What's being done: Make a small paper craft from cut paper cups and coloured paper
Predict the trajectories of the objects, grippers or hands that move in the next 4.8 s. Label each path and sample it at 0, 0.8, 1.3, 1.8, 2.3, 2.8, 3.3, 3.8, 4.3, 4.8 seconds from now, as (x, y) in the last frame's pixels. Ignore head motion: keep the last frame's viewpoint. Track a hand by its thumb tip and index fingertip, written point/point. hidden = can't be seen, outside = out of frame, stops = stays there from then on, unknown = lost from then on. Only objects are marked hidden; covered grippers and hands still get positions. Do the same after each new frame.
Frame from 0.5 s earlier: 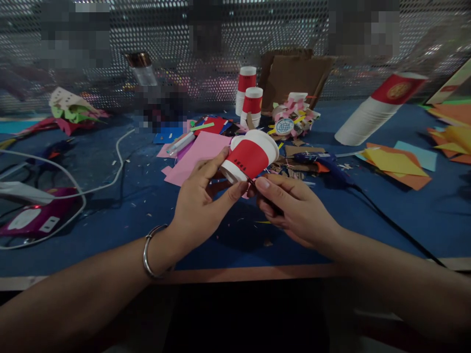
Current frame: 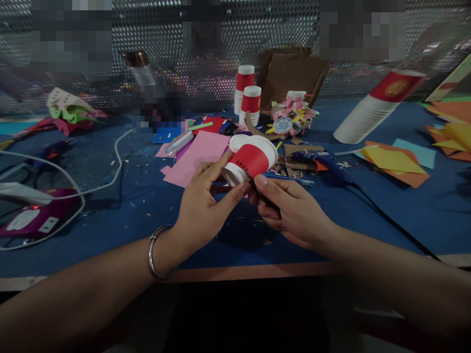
left hand: (248, 185)/(239, 153) (250, 186)/(243, 157) (249, 189)/(241, 154) (249, 187)/(241, 151) (248, 184)/(245, 160) (251, 190)/(244, 153) (250, 193)/(245, 154) (249, 194)/(243, 153) (250, 185)/(242, 153) (253, 188)/(248, 156)
right hand: (252, 174)/(253, 203) (253, 175)/(258, 204) (252, 178)/(259, 209) (251, 178)/(259, 208) (253, 183)/(261, 213) stops

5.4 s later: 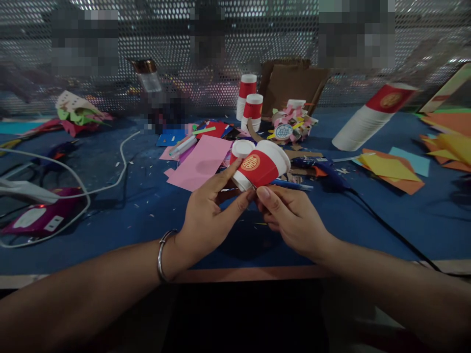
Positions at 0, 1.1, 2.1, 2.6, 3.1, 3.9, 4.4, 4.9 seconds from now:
left hand: (257, 194)/(249, 159) (252, 192)/(238, 171) (255, 205)/(244, 171) (254, 192)/(245, 168) (257, 203)/(245, 166) (255, 201)/(249, 163) (252, 184)/(251, 170) (256, 192)/(249, 165)
right hand: (256, 187)/(261, 213) (257, 191)/(265, 218) (259, 192)/(267, 220) stops

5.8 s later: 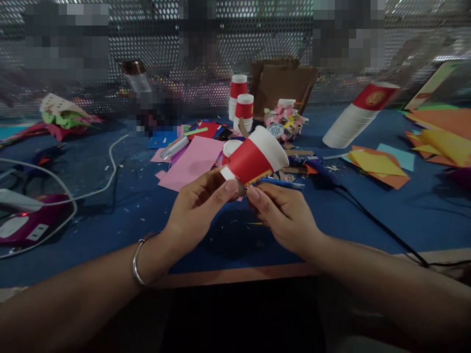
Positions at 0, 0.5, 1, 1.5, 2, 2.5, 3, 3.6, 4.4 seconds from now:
red and white paper cup: (254, 159) (253, 162) (252, 163) (260, 160) (246, 151) (259, 166) (259, 167) (259, 173) (250, 179)
left hand: (237, 183)/(239, 174) (243, 189)/(240, 170) (242, 186)/(241, 176) (248, 196)/(238, 170) (245, 193)/(228, 161) (246, 202)/(232, 165) (241, 192)/(232, 170) (241, 193)/(228, 173) (242, 198)/(219, 165)

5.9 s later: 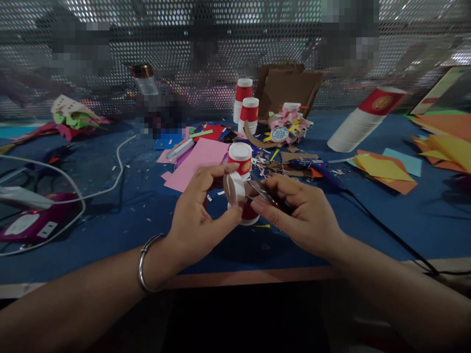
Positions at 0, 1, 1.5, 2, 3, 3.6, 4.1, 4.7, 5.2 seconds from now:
red and white paper cup: (249, 213) (249, 213) (249, 213) (249, 213) (286, 163) hidden hidden (380, 101) (380, 101)
red and white paper cup: (239, 158) (239, 158) (239, 158) (239, 158) (239, 158) (239, 158) (239, 158) (238, 161) (258, 142)
small metal scissors: (266, 196) (271, 198) (270, 198) (270, 199) (331, 135) hidden hidden (277, 158) (289, 152)
round white paper cup base: (234, 188) (240, 190) (242, 190) (241, 190) (224, 182) (244, 214) (243, 218) (239, 219) (239, 219)
left hand: (245, 204)/(239, 169) (246, 208)/(251, 169) (244, 212)/(258, 172) (242, 210)/(260, 174) (231, 183)/(222, 173) (242, 228)/(235, 222) (240, 233)/(235, 227) (250, 169)/(242, 143) (255, 165)/(240, 135)
right hand: (249, 204)/(254, 204) (251, 202)/(252, 207) (251, 206)/(249, 208) (250, 207)/(250, 210) (288, 171)/(300, 176) unknown

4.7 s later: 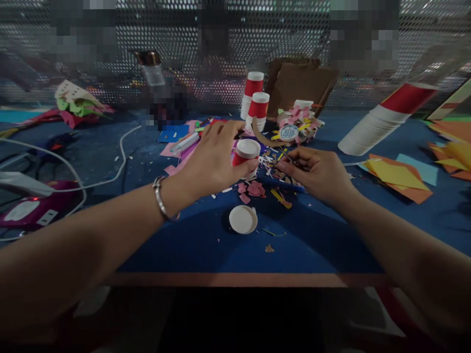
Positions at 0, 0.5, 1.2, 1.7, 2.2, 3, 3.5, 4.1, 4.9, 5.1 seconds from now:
red and white paper cup: (247, 158) (271, 139) (275, 147) (270, 142) (279, 141) (282, 146) (276, 141) (272, 147) (284, 152) (287, 153)
small metal scissors: (286, 158) (300, 151) (306, 151) (313, 153) (275, 172) (282, 176) (278, 173) (277, 177) (284, 178) (286, 182)
left hand: (257, 167)/(250, 139) (263, 164)/(250, 131) (263, 167)/(257, 142) (260, 165)/(252, 136) (271, 172)/(256, 134) (274, 177)/(252, 144) (273, 172)/(247, 141) (265, 175)/(249, 144) (270, 182)/(257, 154) (277, 185)/(255, 156)
right hand: (275, 165)/(282, 169) (282, 158)/(287, 165) (283, 159)/(291, 161) (289, 159)/(294, 160) (276, 172)/(277, 194) (282, 165)/(272, 192) (279, 165)/(273, 191) (276, 169)/(271, 192) (280, 159)/(275, 191) (283, 161)/(281, 194)

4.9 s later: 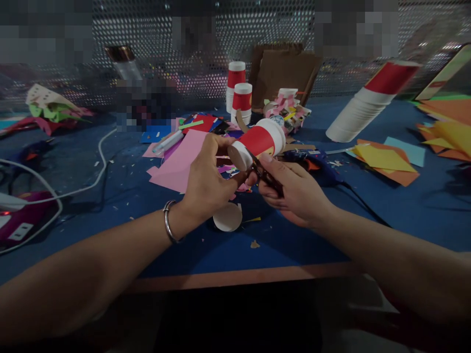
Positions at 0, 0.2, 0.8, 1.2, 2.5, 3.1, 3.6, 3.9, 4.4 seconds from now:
red and white paper cup: (257, 144) (259, 144) (261, 142) (262, 142) (263, 139) (267, 137) stops
left hand: (253, 176)/(236, 148) (259, 179)/(234, 150) (256, 181)/(237, 156) (259, 180)/(237, 157) (256, 171)/(239, 155) (251, 156)/(253, 151) (257, 171)/(259, 137) (259, 178)/(257, 134) (257, 172)/(253, 131)
right hand: (255, 152)/(256, 186) (257, 154)/(261, 188) (263, 155)/(265, 187) (264, 154)/(266, 187) (261, 159)/(268, 193) (263, 161)/(268, 193) stops

